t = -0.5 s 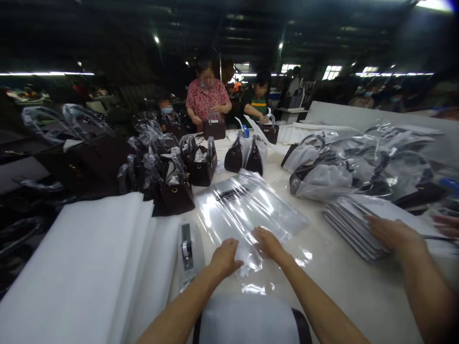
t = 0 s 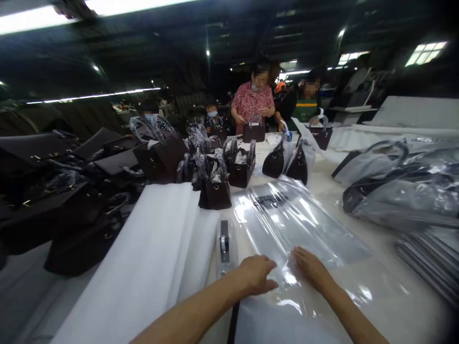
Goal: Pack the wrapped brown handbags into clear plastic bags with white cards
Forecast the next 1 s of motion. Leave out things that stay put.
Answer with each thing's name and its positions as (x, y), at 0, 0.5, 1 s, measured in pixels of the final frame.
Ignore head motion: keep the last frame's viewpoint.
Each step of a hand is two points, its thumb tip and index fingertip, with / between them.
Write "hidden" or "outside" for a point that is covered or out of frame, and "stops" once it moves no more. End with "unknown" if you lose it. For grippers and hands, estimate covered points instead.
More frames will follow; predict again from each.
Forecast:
clear plastic bag with black logo: (298, 248) (291, 237) (288, 238)
left hand: (280, 289)/(278, 270) (272, 272)/(266, 246) (253, 246)/(249, 246)
right hand: (300, 259)/(292, 254) (288, 248)/(292, 252) (307, 244)/(303, 245)

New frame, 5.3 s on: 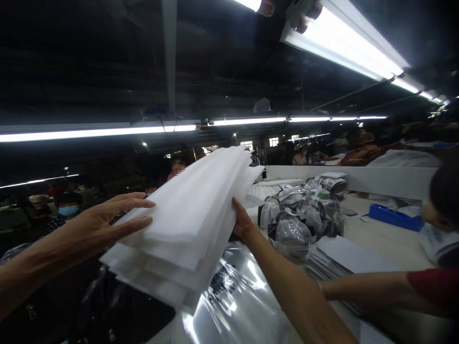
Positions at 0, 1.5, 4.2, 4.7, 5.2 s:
stack of white foam sheets: (190, 218) (226, 200) (222, 218) stops
left hand: (151, 220)/(153, 206) (226, 208)/(222, 199) unknown
right hand: (233, 199)/(224, 201) (237, 203)/(239, 206) outside unknown

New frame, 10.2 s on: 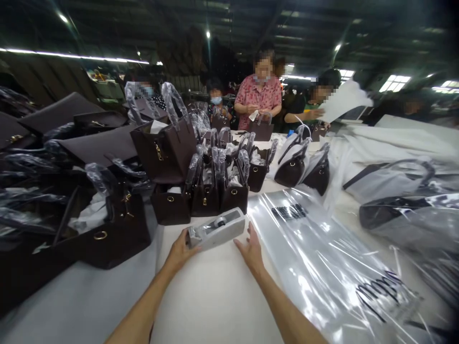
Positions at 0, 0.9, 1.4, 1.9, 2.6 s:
clear plastic bag with black logo: (305, 244) (305, 244) (305, 244) (326, 253) (328, 259)
left hand: (200, 248)/(195, 230) (207, 242)/(195, 229) unknown
right hand: (238, 241)/(250, 224) (253, 264)/(254, 250) outside/(317, 322) (314, 300)/(309, 300) (324, 287)/(322, 297)

